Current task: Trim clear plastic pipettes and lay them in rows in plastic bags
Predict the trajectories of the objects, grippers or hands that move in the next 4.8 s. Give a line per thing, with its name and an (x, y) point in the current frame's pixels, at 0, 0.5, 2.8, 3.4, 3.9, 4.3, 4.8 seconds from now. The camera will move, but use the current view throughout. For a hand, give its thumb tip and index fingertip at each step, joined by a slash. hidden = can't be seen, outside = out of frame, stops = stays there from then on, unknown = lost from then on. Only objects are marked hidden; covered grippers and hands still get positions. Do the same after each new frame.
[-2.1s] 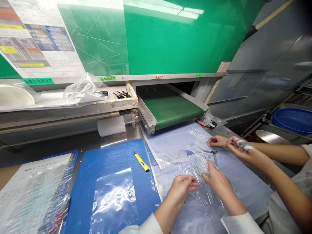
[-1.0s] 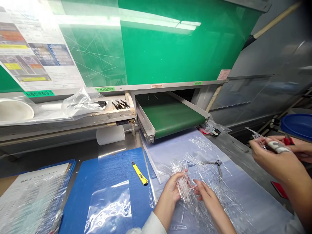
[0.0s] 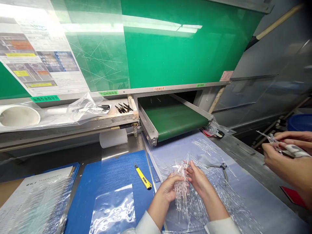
bundle of clear plastic pipettes: (181, 185) (180, 192) outside outside outside outside outside
left hand: (185, 178)/(187, 174) (190, 193)/(187, 180) unknown
right hand: (189, 161)/(184, 162) (188, 152)/(184, 153) (164, 227)/outside outside outside outside outside

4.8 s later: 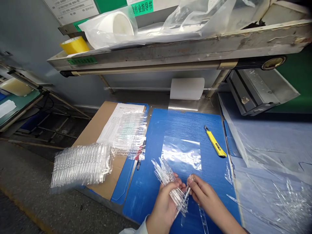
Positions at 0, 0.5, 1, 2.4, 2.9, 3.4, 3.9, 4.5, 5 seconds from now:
bundle of clear plastic pipettes: (172, 186) (180, 196) (167, 185) (161, 177) (159, 174) (157, 172) (159, 173) (161, 174) (159, 173)
clear plastic pipette: (187, 194) (189, 186) (186, 178) (184, 179) hidden hidden hidden hidden hidden
clear plastic pipette: hidden hidden hidden hidden (183, 184) (182, 175) (181, 175) hidden hidden
clear plastic pipette: hidden hidden hidden hidden hidden hidden hidden (176, 185) (180, 170)
left hand: (179, 182)/(176, 177) (192, 199)/(185, 188) (178, 182)/(173, 179) (174, 183)/(169, 180) (171, 178)/(166, 173) (166, 173)/(164, 168) (170, 176)/(165, 170) (170, 174)/(168, 171) (168, 172)/(165, 166)
right hand: (187, 178)/(190, 190) (188, 173)/(191, 184) (202, 170)/(197, 172) (195, 182)/(190, 172) (199, 185)/(190, 179) (200, 179)/(197, 179) (196, 180)/(194, 180) (195, 181)/(190, 181) (196, 175)/(194, 175)

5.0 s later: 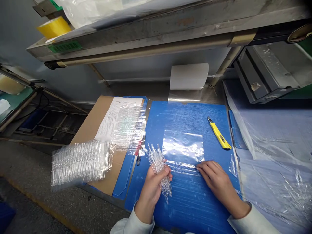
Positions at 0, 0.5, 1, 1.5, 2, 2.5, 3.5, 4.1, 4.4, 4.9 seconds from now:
bundle of clear plastic pipettes: (159, 169) (173, 172) (176, 181) (163, 171) (157, 167) (172, 171) (151, 166) (163, 165) (164, 164) (170, 169)
clear plastic pipette: hidden hidden (185, 179) (187, 175) (181, 162) hidden hidden hidden hidden hidden
clear plastic pipette: hidden hidden hidden hidden hidden (181, 170) (184, 163) (181, 161) hidden hidden
left hand: (169, 168)/(166, 161) (189, 185)/(178, 176) (192, 188)/(184, 177) (177, 173)/(170, 167) (165, 165)/(163, 161) (184, 175)/(179, 172) (158, 162)/(156, 158) (172, 164)/(169, 163) (174, 164)/(169, 160) (182, 169)/(176, 167)
right hand: (199, 170)/(197, 169) (179, 182)/(186, 189) (184, 165)/(186, 170) (201, 170)/(196, 168) (199, 165)/(196, 164) (184, 161)/(184, 165) (203, 168)/(200, 167) (191, 165)/(189, 165) (181, 170)/(184, 178) (187, 167)/(186, 165)

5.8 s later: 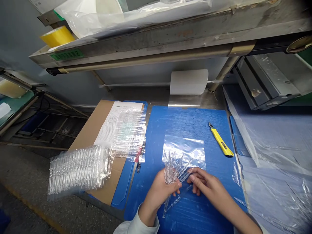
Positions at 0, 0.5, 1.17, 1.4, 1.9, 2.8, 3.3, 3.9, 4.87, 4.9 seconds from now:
bundle of clear plastic pipettes: (172, 175) (155, 176) (151, 177) (152, 174) (170, 172) (159, 167) (169, 168) (160, 163) stops
clear plastic pipette: (177, 199) (177, 199) (184, 171) (184, 164) hidden hidden hidden hidden hidden hidden
clear plastic pipette: (185, 175) (178, 179) hidden hidden hidden hidden hidden hidden hidden hidden
clear plastic pipette: hidden hidden hidden hidden (183, 168) (182, 159) hidden hidden hidden hidden
left hand: (184, 181)/(178, 178) (165, 174)/(162, 173) (162, 176)/(159, 176) (164, 173)/(161, 173) (175, 176)/(176, 172) (169, 164)/(167, 164) (182, 173)/(178, 173) (171, 162)/(169, 163) stops
right hand: (192, 175)/(188, 175) (190, 185)/(188, 187) (203, 178)/(197, 176) (200, 166)/(196, 166) (193, 166)/(189, 167) (198, 162)/(195, 161) (193, 157)/(191, 159) (198, 167)/(192, 167) (198, 157)/(196, 158) (198, 157)/(196, 158)

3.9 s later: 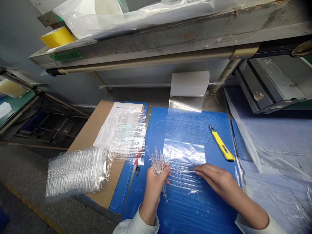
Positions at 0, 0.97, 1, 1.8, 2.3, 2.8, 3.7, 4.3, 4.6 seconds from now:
bundle of clear plastic pipettes: (159, 167) (160, 165) (161, 165) (171, 172) (170, 171) (153, 168) (169, 168) (176, 173) (160, 165)
clear plastic pipette: (181, 169) (182, 158) (182, 158) hidden hidden hidden hidden hidden hidden
clear plastic pipette: hidden hidden hidden (186, 170) (185, 172) (178, 172) hidden hidden hidden
clear plastic pipette: hidden hidden hidden hidden hidden hidden (185, 166) (183, 172) (178, 170)
left hand: (170, 166)/(168, 167) (171, 167)/(169, 168) (172, 168)/(170, 168) (173, 180)/(179, 177) (177, 180)/(176, 180) (156, 158)/(156, 161) (181, 173)/(177, 171) (187, 179)/(183, 177) (171, 158)/(167, 160)
right hand: (198, 172)/(192, 171) (198, 162)/(196, 162) (198, 161)/(196, 162) (199, 163)/(196, 165) (200, 170)/(193, 165) (197, 170)/(194, 171) (195, 163)/(189, 158) (188, 165)/(185, 167) (189, 175)/(186, 176)

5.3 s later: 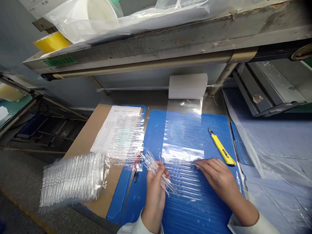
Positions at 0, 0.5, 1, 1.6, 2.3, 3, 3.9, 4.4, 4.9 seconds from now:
bundle of clear plastic pipettes: (157, 172) (159, 173) (164, 173) (167, 173) (167, 173) (164, 171) (172, 177) (159, 169) (157, 172)
clear plastic pipette: hidden hidden (182, 168) (185, 161) (185, 160) (182, 160) hidden hidden hidden
clear plastic pipette: hidden hidden hidden hidden hidden hidden (183, 189) (177, 192) (183, 157)
left hand: (166, 164)/(162, 163) (166, 165)/(163, 163) (172, 166)/(167, 164) (178, 174)/(176, 171) (178, 175)/(176, 171) (175, 171)/(172, 170) (186, 181)/(182, 177) (170, 168)/(167, 162) (168, 171)/(166, 163)
right hand: (200, 166)/(195, 164) (197, 162)/(194, 161) (192, 174)/(188, 170) (199, 166)/(198, 165) (202, 168)/(200, 170) (198, 169)/(192, 166) (194, 172)/(184, 161) (200, 179)/(193, 181) (200, 161)/(197, 159)

